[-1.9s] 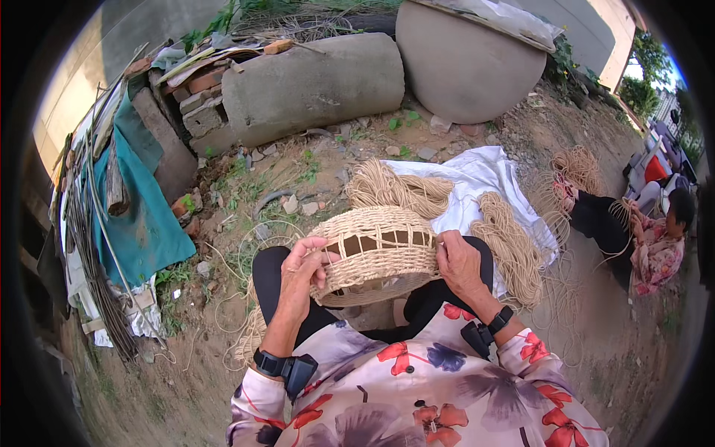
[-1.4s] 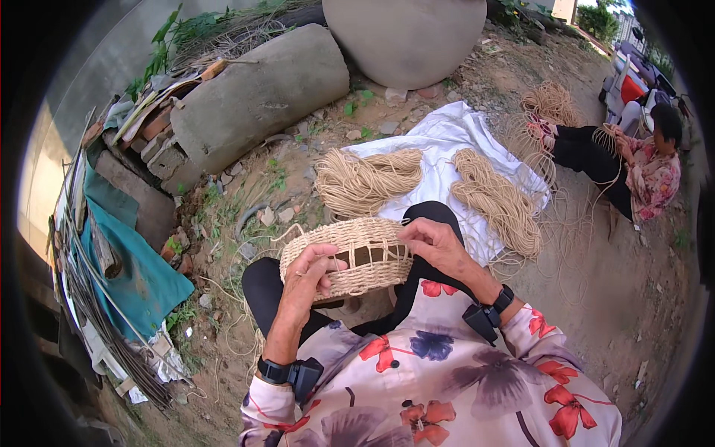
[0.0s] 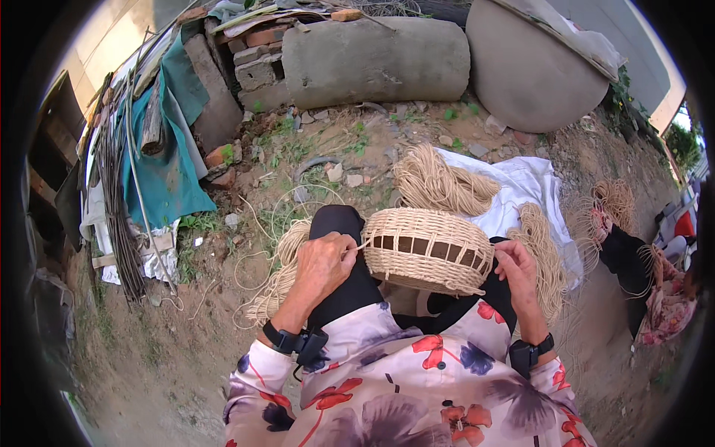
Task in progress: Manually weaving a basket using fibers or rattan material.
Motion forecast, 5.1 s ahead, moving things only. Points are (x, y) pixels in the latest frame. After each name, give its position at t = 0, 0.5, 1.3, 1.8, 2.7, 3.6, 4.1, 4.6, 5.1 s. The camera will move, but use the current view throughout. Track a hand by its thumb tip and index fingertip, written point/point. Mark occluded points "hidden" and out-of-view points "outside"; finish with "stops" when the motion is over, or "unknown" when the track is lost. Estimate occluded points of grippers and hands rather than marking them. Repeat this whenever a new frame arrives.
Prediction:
tan weaving cord strand: (361, 247) (319, 233) (372, 256) (361, 248) (341, 225) (334, 222) (412, 245) (432, 246) (415, 245)
left hand: (351, 251)/(350, 249) (367, 245)/(365, 245) (377, 248)/(380, 246) (361, 228)/(366, 226) (378, 241)/(381, 236) (388, 236)/(393, 223) (403, 249)/(404, 246) (412, 250)/(424, 240) (412, 251)/(422, 230)
right hand: (499, 253)/(496, 249) (494, 249)/(490, 245) (381, 248)/(379, 242) (379, 244)/(385, 239) (427, 240)/(422, 239) (409, 248)/(409, 246) (451, 242)/(444, 241) (447, 253)/(446, 254) (428, 256)/(432, 251)

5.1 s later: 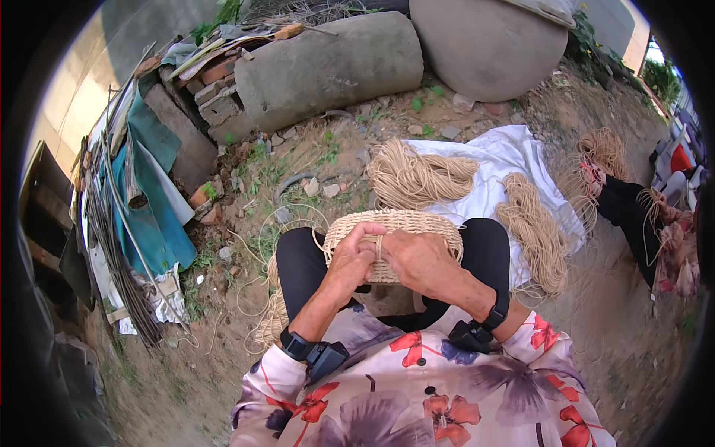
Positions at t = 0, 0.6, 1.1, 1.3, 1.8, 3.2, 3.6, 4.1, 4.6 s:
woven straw basket: (392, 248) (395, 246) (393, 247) (395, 246) (395, 247) (405, 241) (398, 239) (402, 238) (416, 240)
tan weaving cord strand: (378, 248) (413, 251) (398, 256) (401, 255) (398, 254) (414, 253) (395, 252) (429, 248) (450, 257)
left hand: (375, 254)/(383, 231) (400, 255)/(401, 249) (385, 258)/(386, 254) (389, 259)/(390, 256) (387, 261)/(392, 249) (382, 251)/(384, 242) (378, 257)/(375, 247) (391, 256)/(392, 240) (439, 260)/(441, 255)
right hand: (392, 256)/(395, 250) (425, 254)/(428, 253) (411, 250)/(410, 247) (419, 259)/(417, 254) (413, 259)/(414, 256) (436, 256)/(442, 259) (420, 255)/(429, 253) (463, 251)/(472, 254) (463, 259)/(460, 265)

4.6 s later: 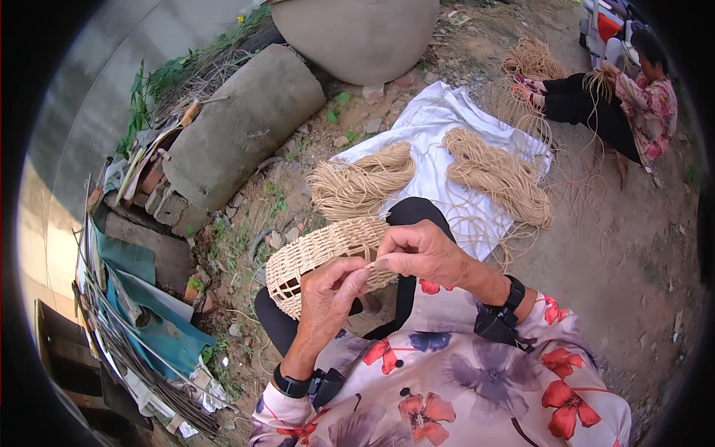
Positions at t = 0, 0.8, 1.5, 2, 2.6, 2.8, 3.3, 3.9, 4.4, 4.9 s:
tan weaving cord strand: (371, 265) (351, 263) (366, 255) (352, 275) (332, 282) (328, 281) (330, 281) (326, 286) (294, 262) (352, 247)
left hand: (363, 273)/(364, 266) (342, 273)/(341, 268) (345, 282)/(346, 269) (337, 280)/(338, 271) (328, 291)/(326, 286) (326, 284)/(325, 279) (325, 288)/(323, 285) (326, 286)/(326, 284) (316, 274)/(311, 264) (346, 264)/(350, 259)
right hand: (380, 263)/(384, 268) (369, 270)/(352, 261) (378, 258)/(381, 260) (362, 267)/(364, 264) (387, 257)/(377, 253) (386, 270)/(371, 267) (398, 261)/(387, 257) (371, 257)/(360, 261) (380, 347)/(351, 342) (371, 252)/(371, 229)

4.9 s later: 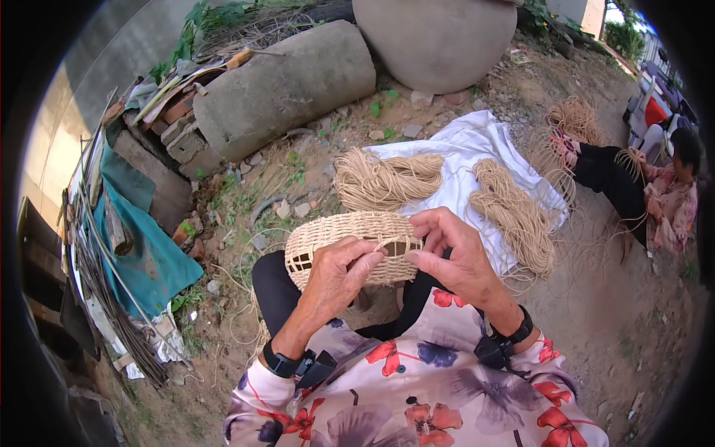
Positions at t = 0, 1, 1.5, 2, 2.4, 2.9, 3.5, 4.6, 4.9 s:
tan weaving cord strand: (391, 241) (397, 267) (393, 264) (364, 243) (335, 257) (360, 251) (358, 259) (347, 260) (351, 260)
left hand: (378, 256)/(381, 252) (389, 272)/(390, 267) (381, 274)/(386, 267) (334, 248)/(339, 249) (320, 251)/(323, 255) (350, 249)/(351, 256) (349, 253)/(350, 260) (342, 260)/(343, 264) (341, 259)/(343, 261)
right hand: (413, 251)/(419, 229) (402, 269)/(406, 270) (395, 270)/(396, 267) (385, 259)/(393, 254) (359, 260)/(361, 254) (363, 259)/(365, 257) (367, 265)/(365, 258) (355, 264)/(357, 254) (358, 262)/(365, 257)

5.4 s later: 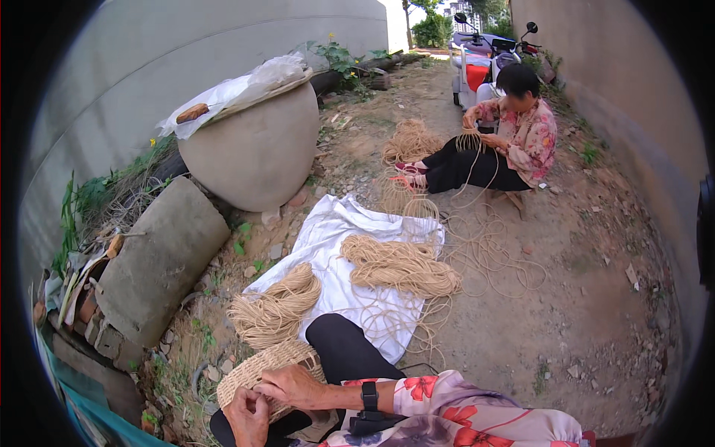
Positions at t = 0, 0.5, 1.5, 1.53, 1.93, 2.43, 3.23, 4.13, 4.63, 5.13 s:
tan weaving cord strand: (257, 390) (254, 405) (265, 401) stops
right hand: (263, 390)/(270, 384) (266, 406)/(265, 400) (277, 401)/(277, 398) (278, 402)/(277, 398) (274, 396)/(268, 395) (276, 398)/(275, 396) (279, 396)/(275, 393) (276, 393)/(275, 389) (275, 393)/(274, 390) (274, 388)/(270, 385)

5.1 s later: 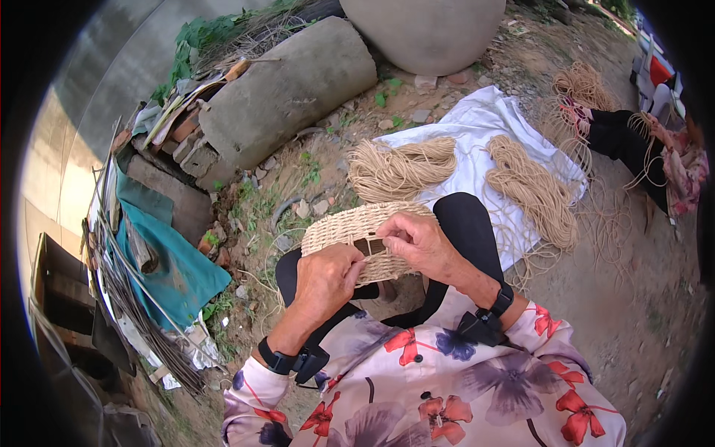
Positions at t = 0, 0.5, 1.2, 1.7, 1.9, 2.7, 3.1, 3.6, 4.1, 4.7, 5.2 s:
woven straw basket: (369, 242) (371, 242) (366, 243) (364, 244) (364, 245) (366, 243) (360, 245) (360, 243) (357, 246) (375, 249) (379, 255)
tan weaving cord strand: (373, 256) (370, 248) (364, 251) (354, 254) (348, 260) (349, 257) (335, 256) (331, 252) (346, 243) (387, 229) (398, 227)
left hand: (361, 265)/(358, 261) (341, 254)/(342, 240) (337, 264)/(331, 264) (334, 271)/(325, 277) (324, 273)/(316, 273) (322, 266)/(318, 273) (327, 264)/(324, 268) (334, 262)/(328, 260) (338, 256)/(337, 253) (371, 241)/(369, 233) (364, 234)/(371, 224)
right hand: (387, 246)/(384, 241) (390, 258)/(396, 255) (390, 255)/(398, 253) (382, 246)/(387, 244) (398, 243)/(396, 241) (389, 250)/(390, 245) (392, 244)/(384, 237) (376, 270)/(374, 260) (401, 244)/(403, 248) (412, 242)/(411, 231) (430, 226)/(427, 219)

